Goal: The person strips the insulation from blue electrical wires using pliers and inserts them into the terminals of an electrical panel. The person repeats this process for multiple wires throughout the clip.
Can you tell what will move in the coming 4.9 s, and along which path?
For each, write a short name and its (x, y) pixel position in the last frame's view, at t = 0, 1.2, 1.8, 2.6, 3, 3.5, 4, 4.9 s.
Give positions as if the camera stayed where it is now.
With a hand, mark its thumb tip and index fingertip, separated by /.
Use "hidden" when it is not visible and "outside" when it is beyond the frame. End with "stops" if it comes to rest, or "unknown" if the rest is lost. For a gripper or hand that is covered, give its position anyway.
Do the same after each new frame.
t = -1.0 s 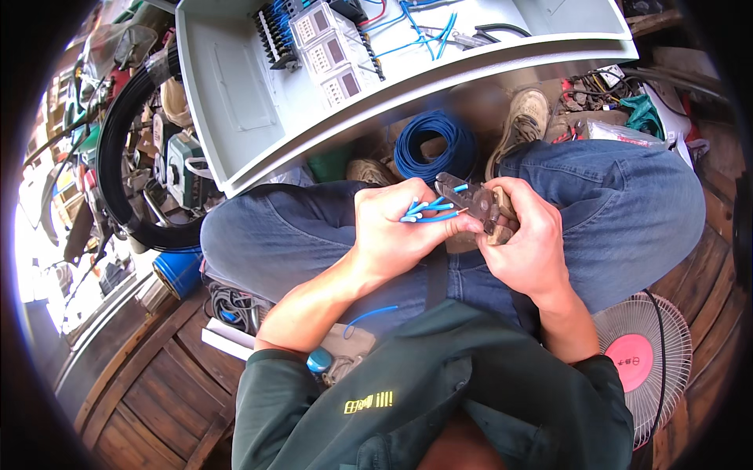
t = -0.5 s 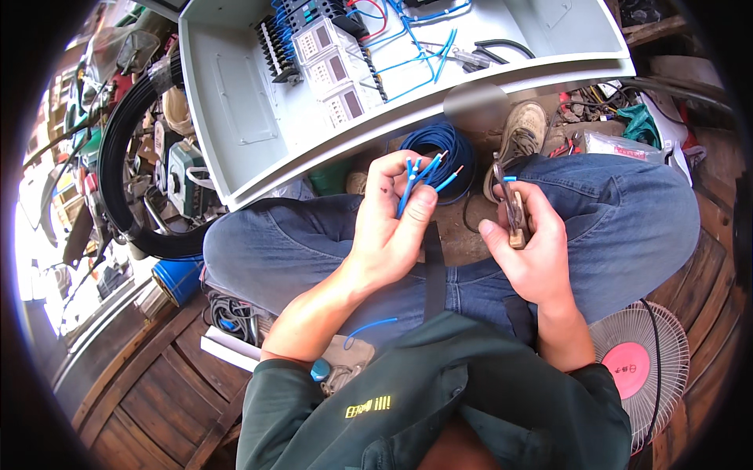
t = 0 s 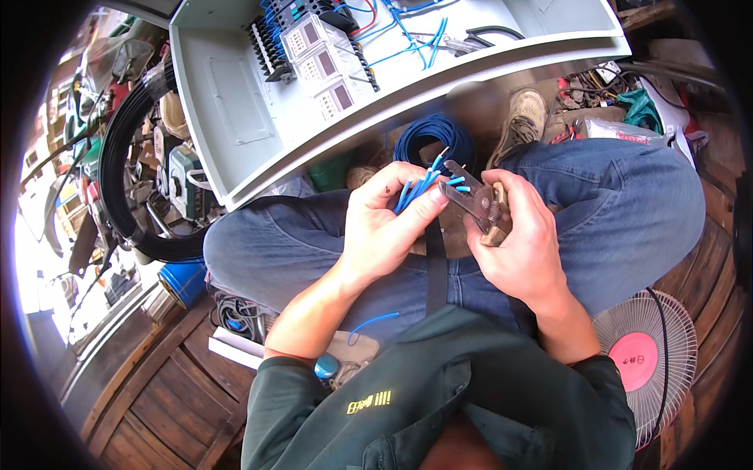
bunch of short blue wires: (421, 186) (419, 190) (409, 186) (411, 203) (408, 196) (416, 208) (367, 194) (343, 171)
pliers with tan handles: (486, 207) (485, 207) (483, 203) (480, 217) (479, 215) (488, 224) (542, 200) (415, 181)
left hand: (441, 195)/(438, 187) (446, 199)/(434, 198) (449, 193)/(418, 194) (456, 213)/(421, 216) (453, 202)/(419, 205) (460, 214)/(419, 215) (425, 213)/(416, 180) (391, 174)/(387, 159)
right hand: (477, 222)/(488, 177) (481, 223)/(490, 187) (467, 223)/(479, 195) (475, 245)/(475, 215) (464, 238)/(466, 207) (469, 252)/(474, 215) (506, 231)/(532, 144) unknown

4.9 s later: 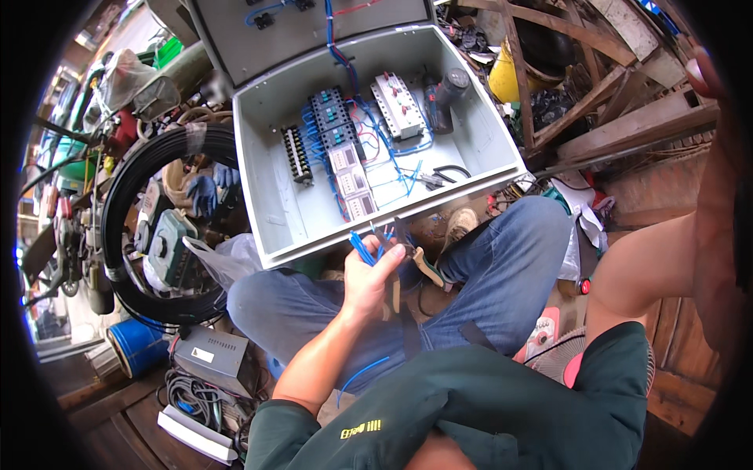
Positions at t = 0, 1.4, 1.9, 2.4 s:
bunch of short blue wires: (367, 248) (425, 260) (418, 272) (422, 286)
pliers with tan handles: (412, 255) (451, 258) (440, 275) (440, 283)
left hand: (399, 250)/(395, 243) (450, 272)/(441, 271) (441, 285)/(432, 283) (436, 300)/(429, 294)

